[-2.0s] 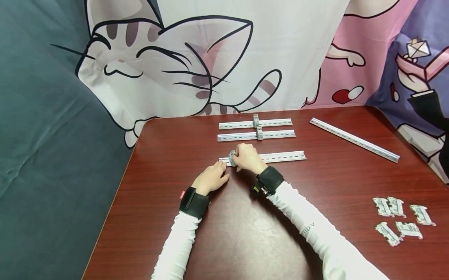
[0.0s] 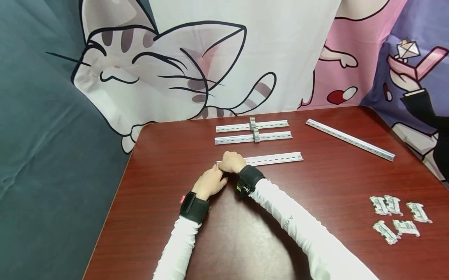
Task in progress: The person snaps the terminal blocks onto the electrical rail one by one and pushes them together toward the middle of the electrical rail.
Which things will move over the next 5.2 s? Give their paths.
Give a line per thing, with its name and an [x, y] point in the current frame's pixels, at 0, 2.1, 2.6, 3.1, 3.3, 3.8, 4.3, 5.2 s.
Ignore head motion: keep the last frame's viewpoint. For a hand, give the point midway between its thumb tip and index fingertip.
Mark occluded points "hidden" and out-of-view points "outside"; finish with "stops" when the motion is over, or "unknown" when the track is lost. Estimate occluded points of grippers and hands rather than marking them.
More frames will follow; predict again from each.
grey terminal block: [393, 205] hidden hidden [339, 181] [328, 179] [292, 168] [256, 163] [236, 160]

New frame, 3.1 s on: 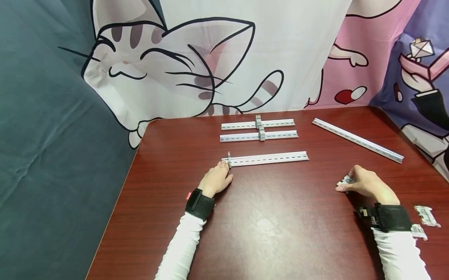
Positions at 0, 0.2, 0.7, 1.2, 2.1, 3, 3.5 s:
grey terminal block: [346, 182] [334, 180] [298, 168] [262, 161] [242, 158] stops
right hand: [338, 184] [325, 179] [295, 167] [257, 160] [239, 160] stops

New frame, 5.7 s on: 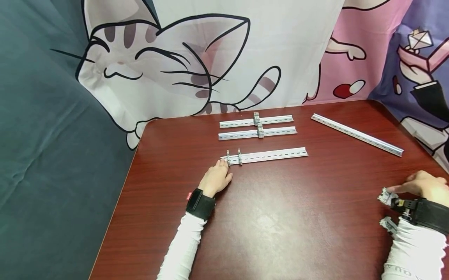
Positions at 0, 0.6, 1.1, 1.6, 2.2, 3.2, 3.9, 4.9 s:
grey terminal block: hidden hidden [372, 178] [314, 163] [299, 156] [295, 150] [291, 150] [290, 148]

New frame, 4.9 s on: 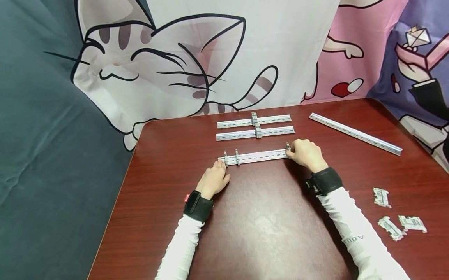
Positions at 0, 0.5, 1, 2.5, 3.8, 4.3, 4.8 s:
grey terminal block: [237, 157] [237, 157] [237, 157] [237, 155] [256, 153] [261, 152] [263, 152]
grey terminal block: [288, 149] [277, 149] [269, 151] [265, 153] stops
right hand: [286, 154] [277, 155] [269, 156] [234, 162] [254, 159] [259, 158] [260, 158]

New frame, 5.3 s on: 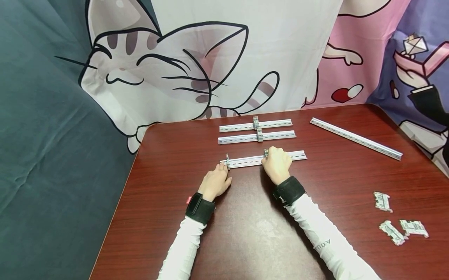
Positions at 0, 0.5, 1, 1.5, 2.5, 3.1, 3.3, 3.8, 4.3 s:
grey terminal block: [227, 161] [227, 161] [228, 160] [235, 158] [261, 155] [264, 154] [263, 154] [263, 155] [264, 149]
right hand: [263, 160] [238, 160] [223, 166] [231, 165] [259, 161] [261, 161] [262, 163] [262, 164] [272, 166]

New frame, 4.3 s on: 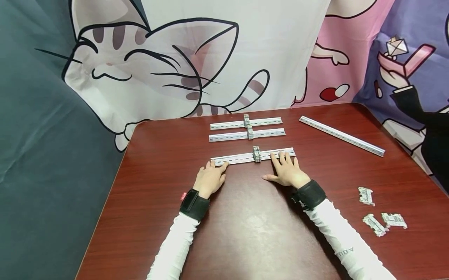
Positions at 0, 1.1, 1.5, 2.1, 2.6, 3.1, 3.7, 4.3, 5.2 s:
slotted metal rail: [253, 157] [250, 149] stops
slotted metal rail: [341, 135] [341, 135] [341, 135] [342, 135] [340, 140] [342, 146] [342, 148] [339, 157] [298, 167]
left hand: [221, 169] [226, 159] [227, 158] [259, 163] [282, 173] [306, 158] [310, 151] [307, 164] [266, 181]
right hand: [262, 164] [259, 156] [271, 147] [321, 133] [321, 141] [324, 149] [329, 154] [328, 163] [289, 176]

